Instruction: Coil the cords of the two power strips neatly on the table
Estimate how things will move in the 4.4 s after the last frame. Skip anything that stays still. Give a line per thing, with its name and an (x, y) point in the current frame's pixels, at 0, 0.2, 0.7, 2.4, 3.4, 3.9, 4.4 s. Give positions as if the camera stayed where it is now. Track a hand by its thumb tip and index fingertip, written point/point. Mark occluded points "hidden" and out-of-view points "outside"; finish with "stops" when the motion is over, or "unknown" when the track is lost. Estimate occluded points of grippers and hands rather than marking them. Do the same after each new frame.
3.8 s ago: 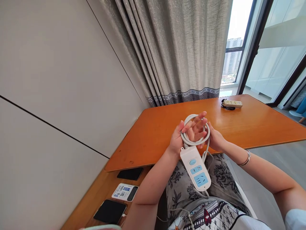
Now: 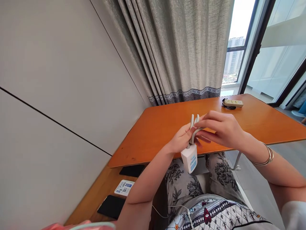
white power strip with blue sockets and white cord: (190, 157) (188, 167) (183, 170) (191, 141) (187, 169) (191, 143) (192, 149)
left hand: (194, 124)/(197, 132) (190, 120)/(193, 136) (181, 123)/(182, 134) unknown
right hand: (196, 133)/(191, 130) (196, 123)/(189, 118) (201, 121)/(194, 127) (210, 140)/(202, 136) (209, 124)/(200, 128) (204, 148)/(197, 137) (196, 134)/(198, 133)

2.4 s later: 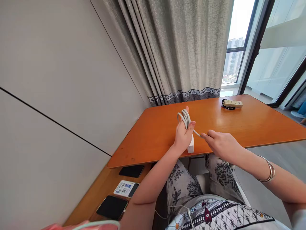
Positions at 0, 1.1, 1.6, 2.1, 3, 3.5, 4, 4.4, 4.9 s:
white power strip with blue sockets and white cord: (191, 142) (187, 169) (191, 144) (192, 149) (193, 156) (194, 142) (201, 121) (199, 123) (205, 120)
right hand: (210, 141)/(202, 137) (209, 125)/(200, 129) (204, 148)/(197, 138) (196, 134)/(198, 133) (206, 113)/(203, 122) (196, 156)/(196, 148) (210, 113)/(208, 105) (202, 118)/(200, 125) (207, 117)/(204, 118)

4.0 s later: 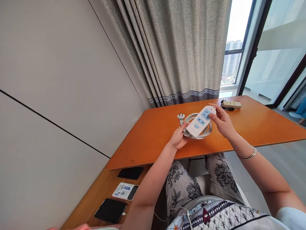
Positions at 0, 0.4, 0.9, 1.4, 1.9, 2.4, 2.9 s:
white power strip with blue sockets and white cord: (200, 122) (199, 123) (204, 120) (207, 121) (210, 120) (207, 121) (205, 124)
left hand: (187, 119)/(192, 123) (190, 123)/(195, 124) (197, 127)/(195, 120) (199, 128)/(196, 124) (194, 121)/(200, 127) (189, 121)/(196, 124) (187, 124)/(194, 127)
right hand: (209, 114)/(207, 106) (201, 119)/(200, 126) (207, 118)/(203, 119) (216, 116)/(209, 123) (218, 116)/(210, 123) (211, 118)/(207, 125) (210, 123)/(204, 129)

